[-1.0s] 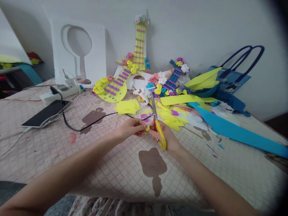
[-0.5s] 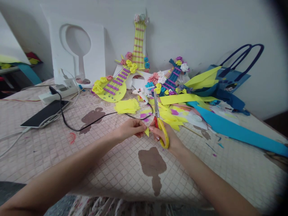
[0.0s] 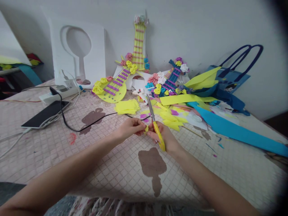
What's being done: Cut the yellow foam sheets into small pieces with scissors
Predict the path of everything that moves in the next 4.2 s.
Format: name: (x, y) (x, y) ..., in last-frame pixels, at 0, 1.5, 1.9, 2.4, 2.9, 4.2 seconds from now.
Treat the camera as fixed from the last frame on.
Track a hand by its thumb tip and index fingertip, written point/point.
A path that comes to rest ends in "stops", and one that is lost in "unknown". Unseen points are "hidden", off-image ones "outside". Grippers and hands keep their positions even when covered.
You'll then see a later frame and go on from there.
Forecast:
scissors with yellow and red handles: (155, 124) (149, 129) stops
small yellow foam piece: (146, 128) (134, 107) stops
left hand: (149, 126)/(144, 129) (135, 107)/(133, 110) stops
right hand: (146, 133)/(151, 129) (144, 137)/(144, 137) (143, 136)/(144, 137) (143, 135)/(145, 138) stops

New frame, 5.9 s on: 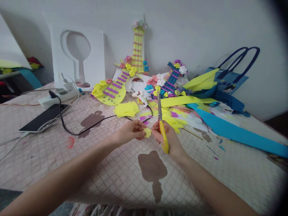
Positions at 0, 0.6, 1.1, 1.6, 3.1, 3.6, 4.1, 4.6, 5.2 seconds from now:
left hand: (149, 134)/(146, 130) (143, 134)/(145, 132) (149, 133)/(146, 134) (148, 132)/(145, 129) (151, 135)/(147, 131) (151, 136)/(147, 131) (151, 135)/(148, 131) (151, 134)/(148, 137) (153, 135)/(151, 139)

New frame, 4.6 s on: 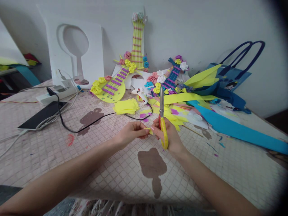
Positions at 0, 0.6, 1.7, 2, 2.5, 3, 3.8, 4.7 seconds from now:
scissors with yellow and red handles: (162, 119) (162, 119) (164, 118) (163, 118) (158, 121) (160, 120) (157, 121) (150, 129)
small yellow foam piece: (149, 130) (148, 129) (149, 128) (149, 130) (147, 133) (147, 130) (145, 132) (135, 114)
left hand: (151, 131)/(148, 134) (153, 133)/(150, 136) (153, 130)/(150, 133) (151, 130)/(147, 133) (149, 129)/(146, 132) (150, 131)/(146, 134) (148, 128)/(144, 130) (136, 114)/(134, 117)
right hand: (151, 127)/(156, 124) (152, 127)/(155, 124) (153, 126)/(157, 123) (155, 123)/(156, 125) (148, 130)/(153, 126) (150, 129)/(154, 125) (148, 131)/(151, 127) (146, 135)/(148, 138)

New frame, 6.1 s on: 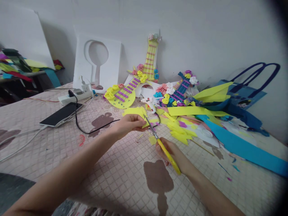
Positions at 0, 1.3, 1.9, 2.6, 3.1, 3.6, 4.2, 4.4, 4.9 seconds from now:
scissors with yellow and red handles: (158, 140) (165, 132) (164, 132) (164, 132) (165, 132) (167, 132) (169, 132) (169, 131) (166, 132)
small yellow foam piece: (145, 124) (152, 136) (152, 141) (155, 139) (155, 138) (157, 138) (155, 137) (155, 139) (155, 136)
left hand: (148, 123)/(144, 125) (155, 136)/(150, 137) (156, 139)/(152, 141) (158, 140)/(154, 139) (159, 143)/(154, 139) (159, 143)/(155, 139) (155, 135)/(152, 133) (156, 137)/(154, 135) (158, 139)/(152, 142)
right hand: (152, 148)/(159, 150) (163, 135)/(160, 142) (154, 142)/(158, 139) (155, 141)/(160, 139) (156, 140)/(160, 138) (157, 140)/(161, 139) (160, 137)/(162, 138) (159, 137)/(162, 137) (156, 140)/(160, 139)

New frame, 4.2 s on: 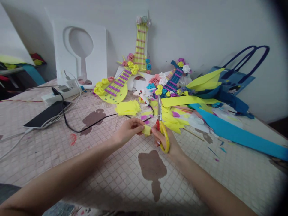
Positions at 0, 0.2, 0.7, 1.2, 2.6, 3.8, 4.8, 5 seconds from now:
scissors with yellow and red handles: (161, 124) (161, 123) (158, 124) (155, 127) (151, 131) stops
small yellow foam piece: (147, 130) (147, 132) (147, 129) (139, 117) (135, 112) stops
left hand: (146, 127)/(145, 126) (148, 129)/(146, 127) (150, 132)/(144, 134) (141, 117)/(137, 120) (137, 113)/(134, 116) (135, 112)/(134, 115) (135, 110)/(132, 113) (134, 110)/(131, 113)
right hand: (152, 129)/(154, 130) (151, 130)/(154, 129) (148, 133)/(152, 131) (150, 133)/(151, 135) (147, 139)/(151, 141) stops

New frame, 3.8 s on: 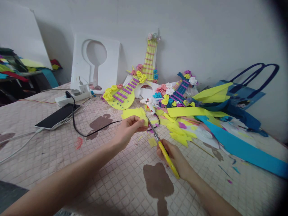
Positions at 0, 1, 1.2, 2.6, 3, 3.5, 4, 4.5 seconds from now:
scissors with yellow and red handles: (159, 142) (159, 142) (159, 142) (160, 143) (168, 136) (171, 137) (168, 138) (171, 135)
small yellow foam piece: (145, 121) (145, 120) (144, 120) (143, 122) (150, 131) (155, 141) (155, 144) (154, 146)
left hand: (144, 121)/(142, 123) (144, 119)/(141, 121) (144, 119)/(140, 121) (144, 122)/(140, 123) (151, 131)/(147, 133) (155, 139)/(160, 135) (157, 148)/(159, 145) (158, 149)/(157, 141)
right hand: (155, 151)/(160, 153) (156, 151)/(162, 154) (155, 151)/(160, 153) (155, 152)/(161, 155) (160, 144)/(160, 146) (160, 146)/(161, 144) (161, 149)/(160, 147) (158, 144)/(162, 142)

